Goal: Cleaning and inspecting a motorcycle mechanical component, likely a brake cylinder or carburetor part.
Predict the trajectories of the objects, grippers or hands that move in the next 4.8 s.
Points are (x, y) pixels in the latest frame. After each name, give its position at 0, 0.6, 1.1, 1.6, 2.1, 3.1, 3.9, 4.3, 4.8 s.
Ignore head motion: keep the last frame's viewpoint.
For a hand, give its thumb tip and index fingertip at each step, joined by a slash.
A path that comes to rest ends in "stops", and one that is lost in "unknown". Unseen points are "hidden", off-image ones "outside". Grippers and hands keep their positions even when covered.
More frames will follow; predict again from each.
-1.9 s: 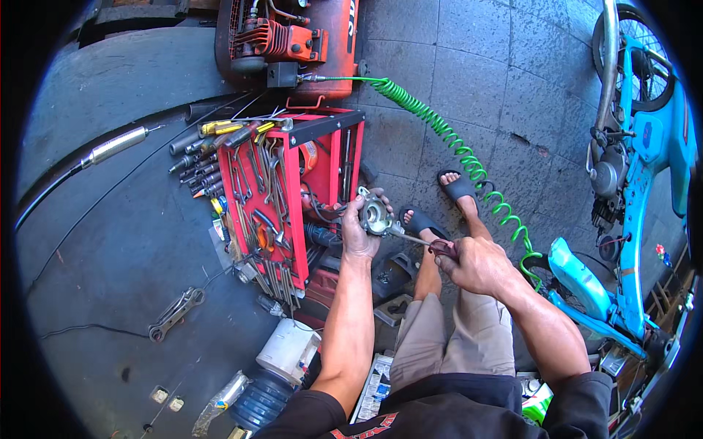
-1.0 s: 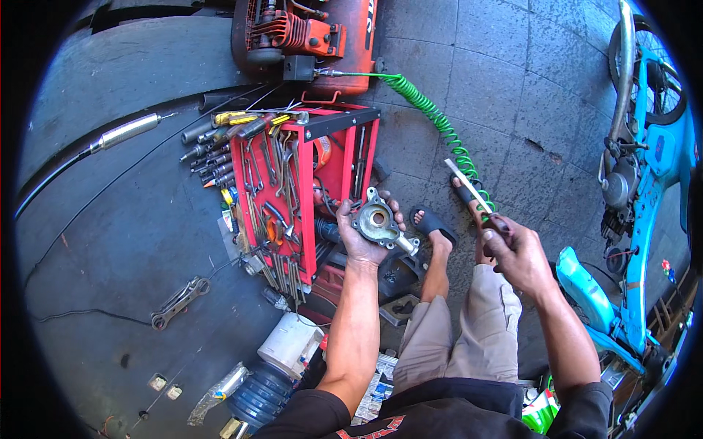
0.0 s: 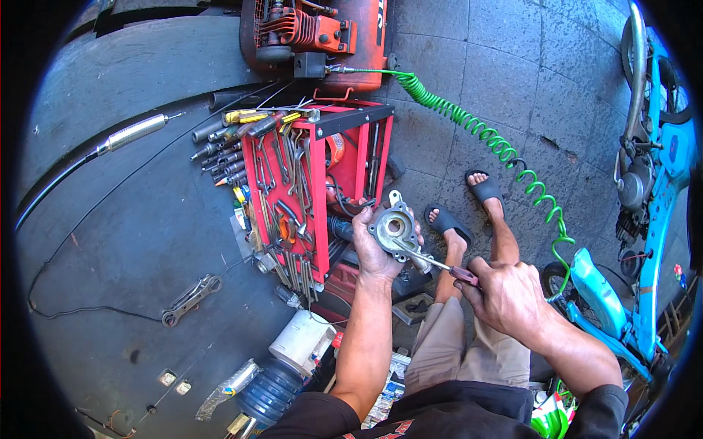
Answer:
silver metal pump housing: (395, 229) (402, 234) (397, 228) (395, 221) (392, 224) (399, 221) (373, 266) (391, 270) (375, 284)
air blow gun with long nozzle: (456, 272) (442, 261) (435, 267) (446, 253) (463, 272) (464, 252) (490, 212) (505, 203) (507, 220)
green coiled air hose: (489, 137) (481, 144) (479, 143) (474, 145) (471, 138) (467, 141) (485, 113) (476, 141) (471, 139)
left hand: (362, 207)/(401, 205) (376, 216)/(402, 209) (373, 216)/(393, 203) (376, 218)/(385, 203) (357, 207)/(386, 197) (371, 205)/(387, 197) (345, 259)/(368, 249) (363, 264)/(386, 253) (348, 276)/(367, 263)
right hand: (467, 289)/(481, 280) (451, 278)/(464, 267) (445, 281)/(458, 267) (453, 271)/(471, 261) (468, 289)/(483, 285) (467, 274)/(479, 266) (489, 216)/(500, 215) (504, 209)/(516, 211) (506, 230)/(522, 229)

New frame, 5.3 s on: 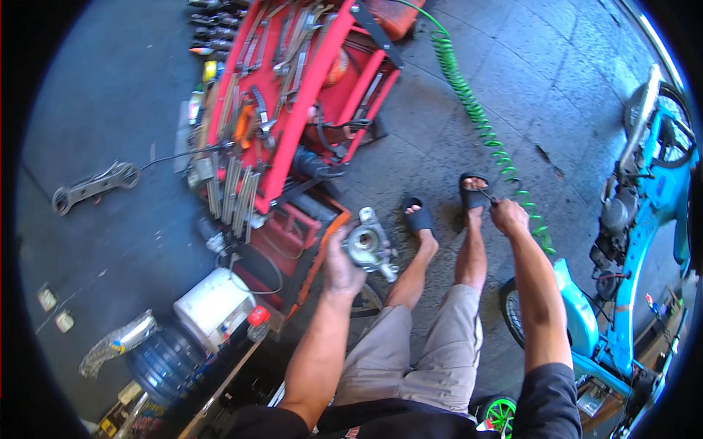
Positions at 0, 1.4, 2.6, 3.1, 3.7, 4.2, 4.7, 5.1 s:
silver metal pump housing: (368, 245) (367, 205) (366, 219) (359, 211) (361, 189) (354, 189) (382, 185) (372, 187)
air blow gun with long nozzle: (493, 202) (501, 280) (475, 262) (482, 279) (466, 278) (454, 284) (445, 225) (435, 231)
green coiled air hose: (478, 119) (512, 77) (514, 96) (522, 93) (488, 102) (509, 94) (454, 99) (442, 96)
left hand: (338, 224)/(369, 220) (292, 170)/(368, 166) (328, 182)/(369, 182) (338, 178)/(364, 172) (359, 157)/(352, 164) (363, 163)/(342, 170) (390, 158)/(360, 164) (393, 163)/(361, 170)
right hand: (494, 207)/(502, 211) (499, 300)/(507, 285) (479, 286)/(491, 278) (490, 302)/(500, 295) (469, 305)/(481, 298) (469, 293)/(480, 286) (417, 246)/(414, 230) (417, 253)/(421, 253)

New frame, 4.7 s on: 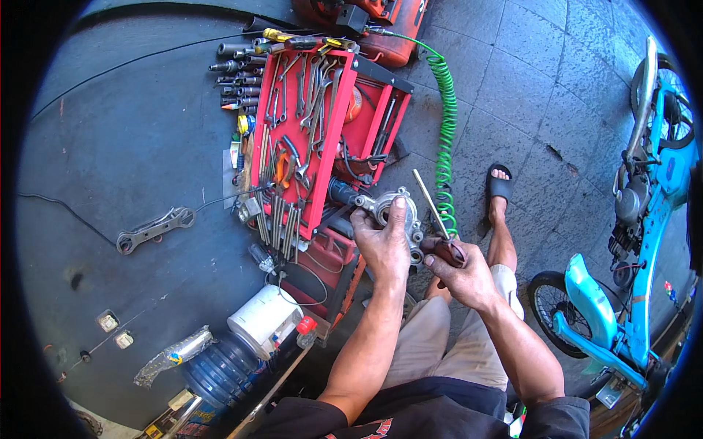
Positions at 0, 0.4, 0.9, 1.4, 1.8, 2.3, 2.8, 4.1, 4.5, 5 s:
silver metal pump housing: (395, 217) (387, 221) (404, 225) (381, 201) (375, 200) (381, 206) (379, 210) (385, 282) (398, 233) (407, 192)
air blow gun with long nozzle: (448, 243) (439, 249) (444, 258) (453, 262) (448, 258) (446, 255) (457, 269) (523, 233) (515, 226) (500, 252)
green coiled air hose: (447, 137) (436, 138) (463, 130) (438, 137) (501, 118) (456, 137) (486, 120) (484, 120) (485, 126) (464, 120)
left hand: (398, 198)/(378, 201) (399, 203)/(379, 207) (380, 208)/(396, 205) (375, 198)/(362, 180) (373, 203)/(360, 183) (377, 209)/(369, 188) (361, 198)/(368, 190) (402, 302)/(381, 239) (499, 364)/(523, 327) (426, 203)/(395, 172)
right hand: (425, 261)/(425, 247) (425, 266)/(430, 265) (429, 274)/(429, 257) (444, 273)/(461, 250) (444, 274)/(459, 268) (443, 272)/(455, 267) (453, 285)/(466, 278) (511, 248)/(520, 253) (505, 235)/(511, 246) (490, 261)/(501, 258)

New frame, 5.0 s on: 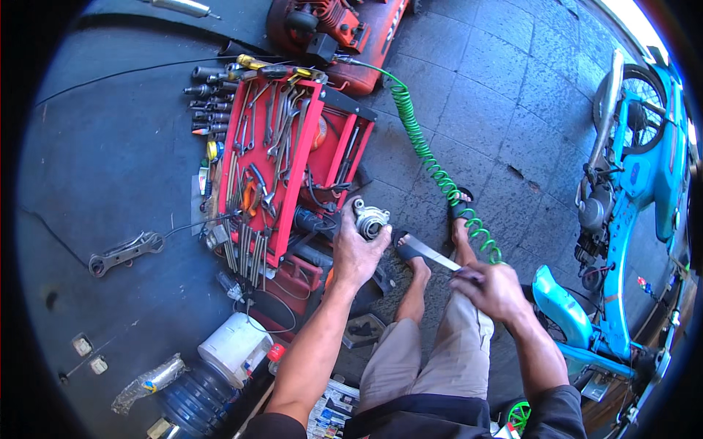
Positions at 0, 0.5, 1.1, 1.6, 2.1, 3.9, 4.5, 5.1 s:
silver metal pump housing: (369, 219) (350, 226) (351, 243) (373, 221) (366, 235) (362, 204) (351, 251) (405, 375)
air blow gun with long nozzle: (462, 271) (548, 238) (582, 274) (601, 229) (645, 239) (515, 269) (554, 334) (542, 386)
green coiled air hose: (423, 148) (476, 150) (468, 172) (496, 164) (539, 151) (586, 148) (563, 211) (600, 272)
left hand: (388, 229)/(357, 200) (359, 219)/(346, 199) (364, 238)/(348, 217) (388, 213)/(366, 192) (376, 225)/(364, 211) (287, 148)/(375, 122) (261, 203)/(373, 163) (331, 379)/(448, 291)
right hand: (453, 281)/(464, 276) (540, 234)/(533, 240) (580, 258)/(574, 263) (601, 223)/(594, 234) (643, 228)/(632, 238) (506, 335)/(531, 293) (541, 382)/(556, 349) (535, 423)/(556, 384)

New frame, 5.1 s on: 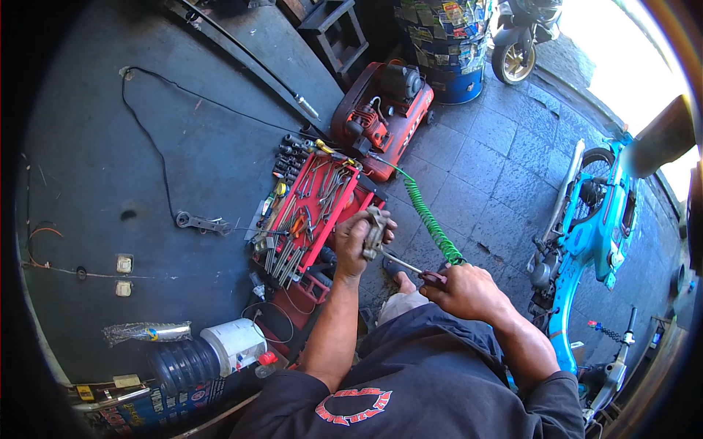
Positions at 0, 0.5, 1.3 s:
silver metal pump housing: (373, 230) (368, 234) (350, 221)
air blow gun with long nozzle: (426, 275) (434, 266) (438, 292)
left hand: (361, 221)/(383, 213) (339, 215)/(372, 209) (307, 207)/(349, 196)
right hand: (425, 290)/(443, 293) (426, 288)/(442, 290) (433, 305)/(444, 302)

